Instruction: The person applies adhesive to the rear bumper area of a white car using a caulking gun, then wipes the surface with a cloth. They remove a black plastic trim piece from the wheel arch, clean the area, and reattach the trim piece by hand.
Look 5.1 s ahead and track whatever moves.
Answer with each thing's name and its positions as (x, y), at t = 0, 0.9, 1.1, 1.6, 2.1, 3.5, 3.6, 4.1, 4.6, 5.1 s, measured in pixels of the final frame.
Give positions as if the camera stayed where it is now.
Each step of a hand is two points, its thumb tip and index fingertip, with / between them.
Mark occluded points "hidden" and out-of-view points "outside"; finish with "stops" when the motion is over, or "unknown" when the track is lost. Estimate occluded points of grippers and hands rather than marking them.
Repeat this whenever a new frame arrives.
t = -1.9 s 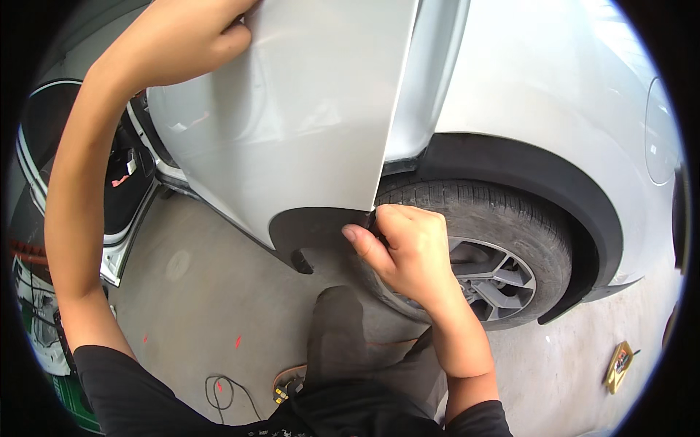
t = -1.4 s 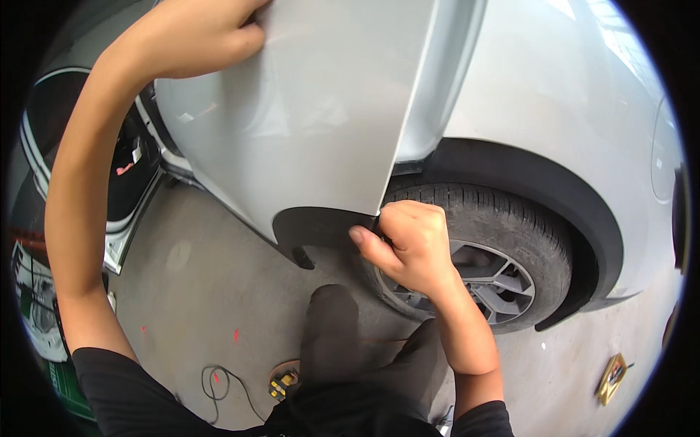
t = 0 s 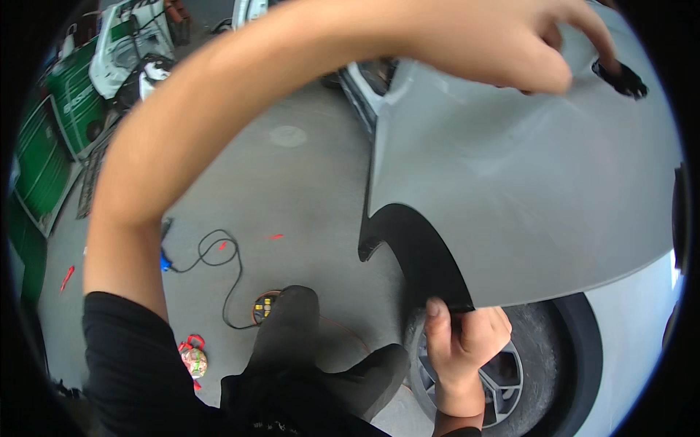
white rear car door: (514, 186) (434, 144) (398, 146) (409, 144) (405, 138) (436, 118) (433, 117) (406, 110) (499, 96) (478, 57)
black plastic wheel arch trim piece: (421, 251) (336, 252) (327, 212) (335, 206) (329, 220) (337, 232) (336, 230) (323, 232) (332, 255) (345, 238)
left hand: (545, 92)/(574, 84) (332, 204)/(339, 207) (332, 178)/(343, 183) (344, 181)/(349, 189) (340, 189)/(343, 195) (339, 219)/(329, 207) (346, 219)/(336, 207) (323, 236)/(322, 215) (314, 261)/(312, 229) (344, 275)/(347, 229)
right hand: (428, 298)/(447, 302) (408, 243)/(405, 246) (359, 239)/(366, 242) (345, 224)/(356, 231) (349, 226)/(359, 225) (347, 231)/(355, 230) (349, 231)/(358, 230) (347, 230)/(358, 228) (331, 280)/(362, 258) (363, 274)/(379, 266)

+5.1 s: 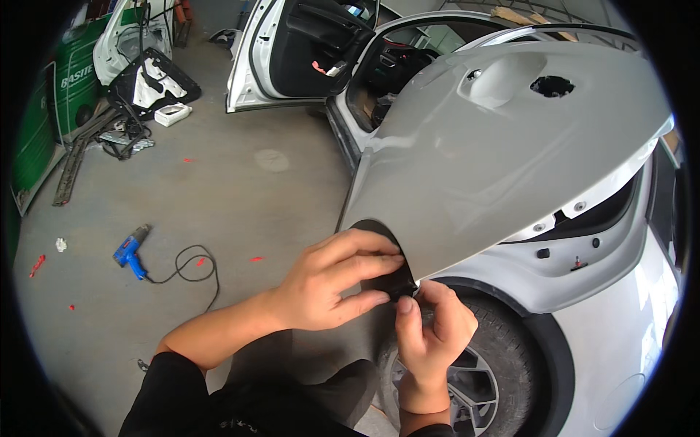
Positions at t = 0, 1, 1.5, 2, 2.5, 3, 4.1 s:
white rear car door: (498, 153) (479, 156) (484, 157) (483, 154) (484, 156) (488, 159) (484, 169)
black plastic wheel arch trim piece: (388, 268) (377, 244) (372, 237) (368, 232) (366, 235) (377, 240) (350, 236)
left hand: (382, 295)/(396, 261) (386, 282)/(392, 270) (384, 298)/(391, 277) (386, 302)/(396, 273) (394, 312)/(393, 276) (380, 308)/(382, 270) (402, 218)/(406, 173)
right hand: (398, 294)/(414, 288) (406, 301)/(418, 283) (412, 295)/(417, 296) (410, 297)/(419, 290) (411, 307)/(423, 295) (400, 303)/(413, 298) (383, 304)/(392, 300)

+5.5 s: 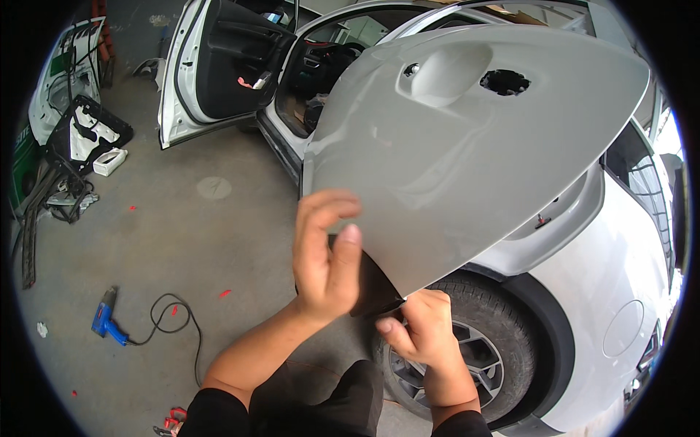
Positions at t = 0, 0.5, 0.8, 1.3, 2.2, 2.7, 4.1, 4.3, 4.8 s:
white rear car door: (465, 147) (461, 146) (458, 147) (449, 146) (461, 169) (419, 206) (414, 209) (409, 208) (405, 210)
black plastic wheel arch trim piece: (375, 286) (357, 263) (352, 262) (355, 272) (363, 279) (359, 295) (375, 274) (374, 273) (356, 275)
left hand: (349, 231)/(355, 216) (356, 293)/(362, 278) (363, 315)/(362, 287) (336, 307)/(346, 294) (362, 311)/(359, 284) (349, 311)/(350, 286) (365, 304)/(363, 281) (355, 306)/(362, 281) (266, 336)/(262, 308)
right hand: (375, 319)/(399, 316) (385, 314)/(396, 311) (384, 314)/(394, 312) (382, 311)/(396, 312) (375, 294)/(392, 298) (378, 305)/(380, 304) (388, 299)/(391, 294) stops

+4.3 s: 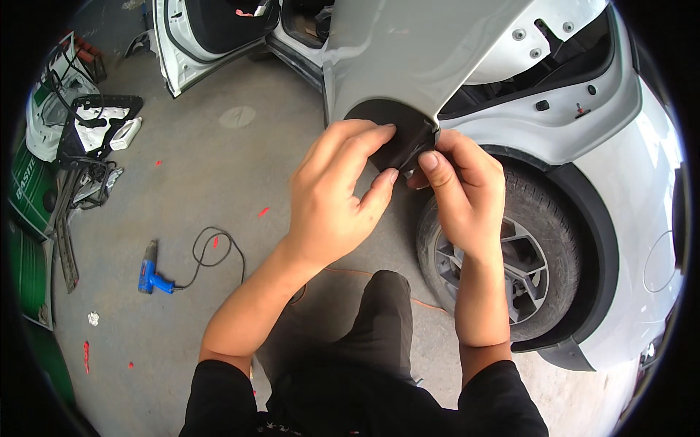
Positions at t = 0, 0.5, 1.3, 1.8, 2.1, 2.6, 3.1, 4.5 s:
black plastic wheel arch trim piece: (400, 127) (380, 131) (379, 130) (381, 131) (380, 131) (379, 130) (395, 130) (395, 135)
left hand: (385, 171)/(387, 134) (300, 237)/(294, 207) (268, 303)/(252, 286) (269, 305)/(253, 287) (269, 305)/(254, 287) (269, 304)/(253, 288) (403, 193)/(389, 140) (399, 159)/(386, 103)
right hand: (419, 154)/(421, 149) (419, 159)/(423, 151) (427, 152)/(423, 148) (425, 156)/(425, 152) (426, 157)/(426, 153) (422, 164)/(423, 151) (404, 375)/(405, 373) (365, 400)/(365, 395)

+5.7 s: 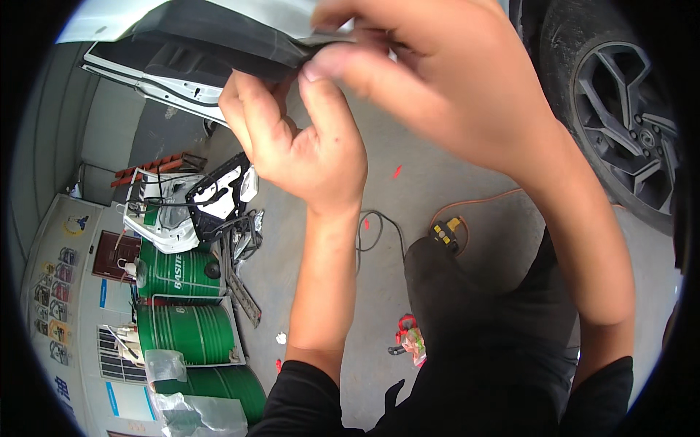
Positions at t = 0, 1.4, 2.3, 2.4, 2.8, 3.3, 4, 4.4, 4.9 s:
white rear car door: (219, 22) outside outside outside outside outside outside hidden hidden
black plastic wheel arch trim piece: (241, 49) (282, 32) (302, 13) (299, 13) (304, 13) (297, 14) (298, 20) (297, 21) (298, 29)
left hand: (312, 69)/(278, 57) (347, 65)/(258, 43) (366, 55)/(272, 33) (363, 55)/(272, 35) (366, 48)/(271, 38) (370, 49)/(260, 38) (361, 64)/(263, 35) (357, 68)/(272, 40) (353, 73)/(273, 50)
right hand: (339, 67)/(357, 38) (368, 63)/(348, 40) (395, 74)/(445, 86) (389, 73)/(445, 89) (380, 86)/(427, 118) (374, 85)/(408, 107) (388, 52)/(394, 32) (385, 57)/(409, 31) (378, 54)/(392, 26)

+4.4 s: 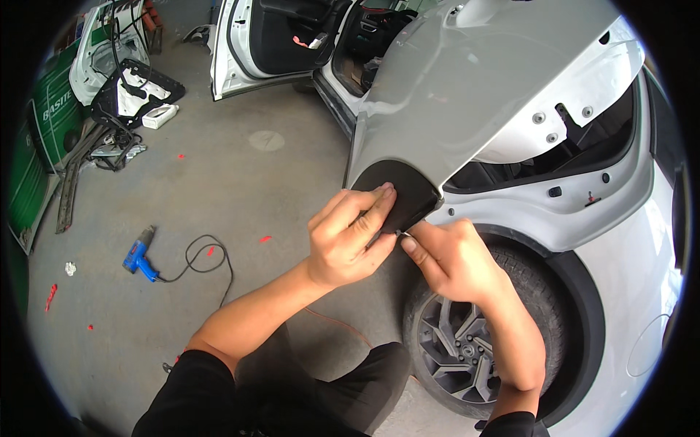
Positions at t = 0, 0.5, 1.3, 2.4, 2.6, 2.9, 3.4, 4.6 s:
white rear car door: (481, 87) (499, 88) (501, 89) (498, 99) (500, 100) (493, 98) stops
black plastic wheel arch trim piece: (405, 190) (399, 191) (381, 209) (384, 205) (387, 199) (392, 190) stops
thin metal screwdriver: (406, 234) (402, 234) (391, 227) (397, 245) (398, 242) (401, 237) (402, 235) (400, 222)
left hand: (386, 230)/(394, 190) (382, 229)/(387, 192) (376, 227)/(359, 220) (378, 226)/(350, 226) (376, 229)/(350, 228) (379, 228)/(354, 226) stops
right hand: (406, 248)/(424, 250) (402, 239)/(421, 239) (395, 232)/(414, 231) (402, 261)/(409, 260) (400, 260)/(408, 263) (400, 252)/(405, 259) (402, 246)/(405, 257) (396, 230)/(414, 241)

